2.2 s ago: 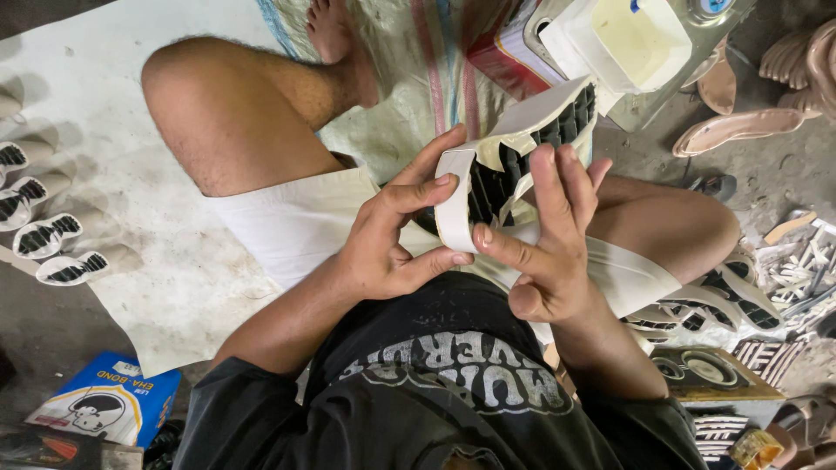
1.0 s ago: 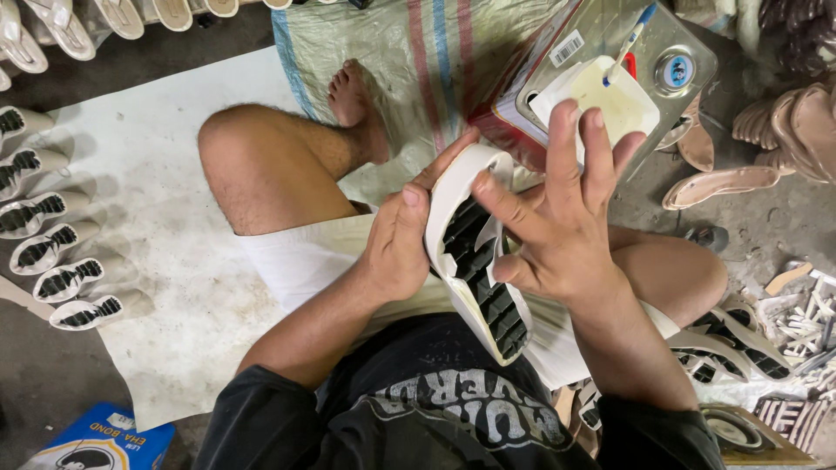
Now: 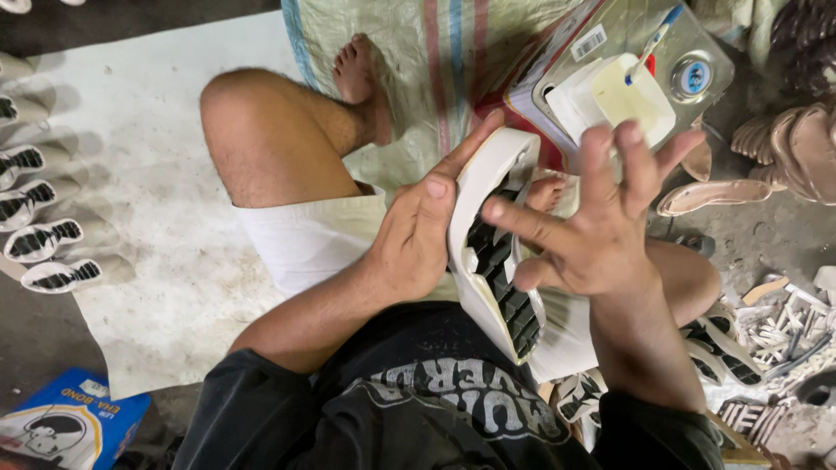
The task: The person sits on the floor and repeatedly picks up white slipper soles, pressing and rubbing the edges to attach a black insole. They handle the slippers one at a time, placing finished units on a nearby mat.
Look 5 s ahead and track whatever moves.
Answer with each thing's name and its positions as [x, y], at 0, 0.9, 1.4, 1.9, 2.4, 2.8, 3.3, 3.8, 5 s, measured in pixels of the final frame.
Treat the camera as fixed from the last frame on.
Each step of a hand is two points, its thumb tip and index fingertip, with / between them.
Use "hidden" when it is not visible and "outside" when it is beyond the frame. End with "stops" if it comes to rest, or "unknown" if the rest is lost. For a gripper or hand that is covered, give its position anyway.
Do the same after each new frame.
white wedge sole with black ribbed underside: [496, 245] [482, 162] [425, 219] [456, 236] [458, 231] [434, 159] outside [239, 324] [187, 295]
left hand: [439, 174]/[487, 124] [369, 129]/[466, 84] [380, 170]/[437, 185] [408, 184]/[463, 196] [406, 189]/[452, 204] [374, 156]/[431, 142] [323, 228]/[297, 171] [283, 309]/[291, 286] [198, 271]/[206, 277]
right hand: [508, 294]/[472, 191] [505, 247]/[672, 241] [615, 89]/[595, 77] [568, 210]/[523, 179] [482, 271]/[462, 179] [486, 300]/[628, 202] [429, 345]/[598, 257] [407, 228]/[459, 181] [372, 209]/[359, 190]

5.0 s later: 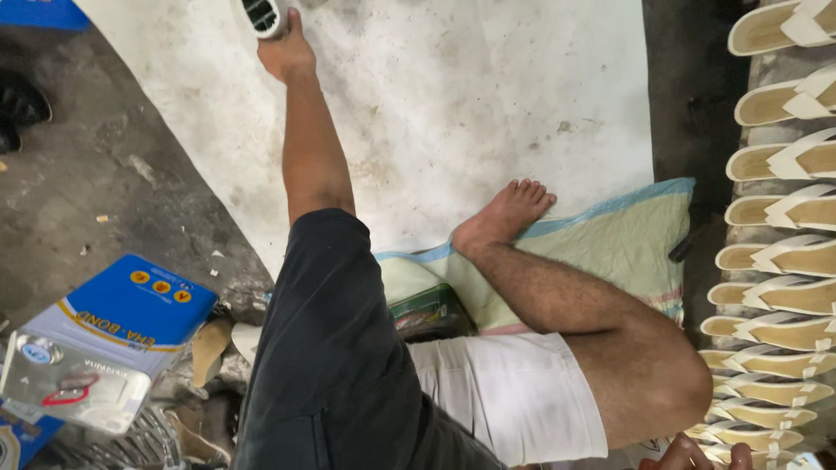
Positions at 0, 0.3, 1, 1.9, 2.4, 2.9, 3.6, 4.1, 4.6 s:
white wedge sole with black ribbed underside: [263, 16] [263, 18] outside stops
white wedge sole with black ribbed underside: hidden hidden hidden [571, 385] [552, 394] outside outside outside outside
left hand: outside outside/[268, 7] outside [534, 452]/[550, 418] [505, 430]/[505, 405] outside [648, 447]/[615, 439] outside/[617, 463] outside
right hand: [698, 425]/[752, 447] [694, 424]/[741, 438] outside [529, 431]/[537, 448] [520, 361]/[533, 385] outside [662, 440]/[660, 423] outside outside

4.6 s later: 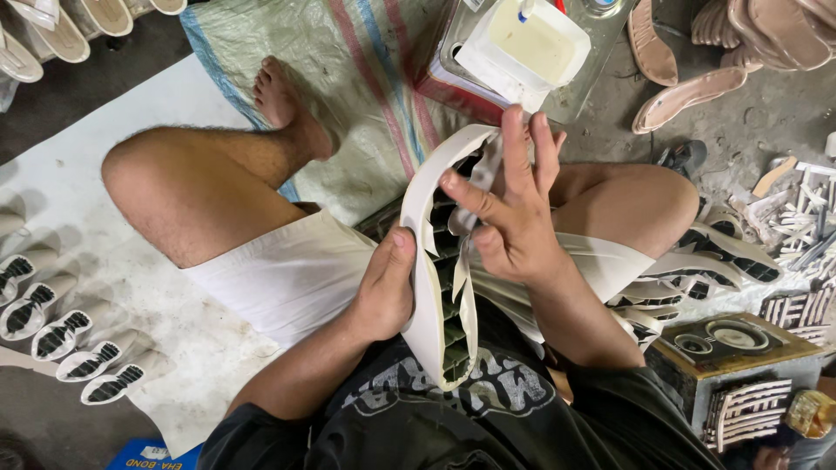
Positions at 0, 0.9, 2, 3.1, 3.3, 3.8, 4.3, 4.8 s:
white wedge sole with black ribbed underside: [444, 258] [439, 261] [408, 208] [407, 215] [417, 218] [414, 211] [426, 210] [408, 205]
left hand: [398, 236]/[439, 230] [416, 246]/[450, 208] [372, 202]/[417, 203] [412, 242]/[416, 190] [418, 247]/[421, 194] [417, 242]/[421, 188] [426, 237]/[427, 184] [388, 208]/[397, 181]
right hand: [485, 227]/[452, 171] [492, 270]/[456, 200] [558, 49]/[552, 63] [497, 309]/[446, 250] [522, 289]/[454, 220] [526, 330]/[453, 265] [529, 348]/[452, 288] [537, 297]/[492, 241]

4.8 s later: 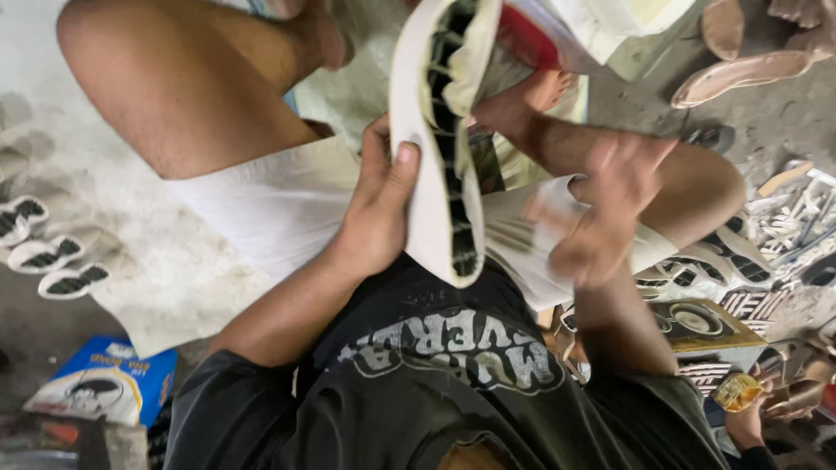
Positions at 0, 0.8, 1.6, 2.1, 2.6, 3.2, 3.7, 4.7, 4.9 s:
white wedge sole with black ribbed underside: [441, 137] [460, 126] [479, 152] [484, 161] [461, 150] [385, 98] [442, 150] [465, 185] [468, 190]
left hand: [407, 142]/[415, 112] [422, 154]/[435, 102] [448, 172]/[457, 117] [452, 176]/[466, 128] [436, 184]/[438, 125] [387, 149]/[334, 39] [429, 193]/[393, 73] [453, 221]/[439, 108] [452, 219]/[441, 107]
right hand: [574, 261]/[525, 193] [588, 249]/[510, 185] [520, 342]/[474, 261] [526, 330]/[477, 244] [575, 312]/[528, 240] outside [620, 288]/[536, 153] [521, 286]/[491, 162] [520, 292]/[483, 169]

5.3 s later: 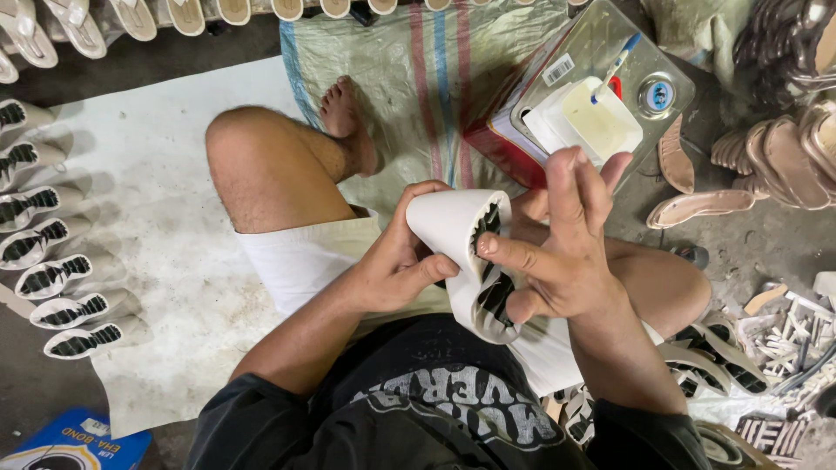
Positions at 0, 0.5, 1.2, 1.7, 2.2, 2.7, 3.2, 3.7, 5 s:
white wedge sole with black ribbed underside: [470, 258] [446, 242] [432, 246] [454, 267] [455, 259] [450, 257] [425, 224] [427, 208] [466, 217]
left hand: [452, 268]/[449, 188] [411, 193]/[408, 150] [414, 205]/[430, 177] [441, 231]/[441, 185] [439, 229]/[431, 178] [435, 228]/[429, 176] [404, 199]/[401, 171] [396, 203]/[417, 178] [440, 232]/[425, 171]
right hand: [511, 321]/[473, 236] [562, 232]/[522, 189] [597, 165]/[557, 161] [509, 255]/[477, 202] [492, 294]/[469, 229] [500, 248]/[484, 171] [493, 243]/[464, 206] [597, 122]/[585, 126] [488, 318]/[455, 257]

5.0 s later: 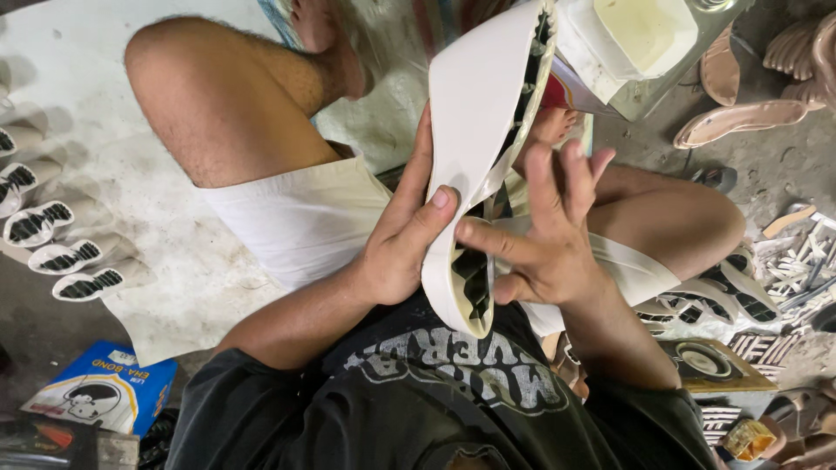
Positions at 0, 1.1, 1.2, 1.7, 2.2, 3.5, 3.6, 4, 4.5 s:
white wedge sole with black ribbed underside: [481, 170] [459, 137] [470, 140] [508, 143] [517, 152] [442, 108] [450, 107] [475, 122] [514, 137]
left hand: [448, 190]/[431, 105] [398, 158]/[429, 107] [411, 165]/[433, 108] [449, 193]/[469, 116] [452, 187]/[466, 120] [360, 118]/[441, 118] [362, 115]/[443, 124] [388, 141]/[444, 115] [428, 162]/[472, 130]
right hand: [499, 293]/[463, 216] [621, 132]/[585, 130] [565, 224]/[506, 181] [509, 316]/[459, 236] [509, 324]/[459, 238] [677, 4]/[651, 1] [649, 13]/[642, 10] [615, 168]/[588, 108] [487, 312]/[446, 240]

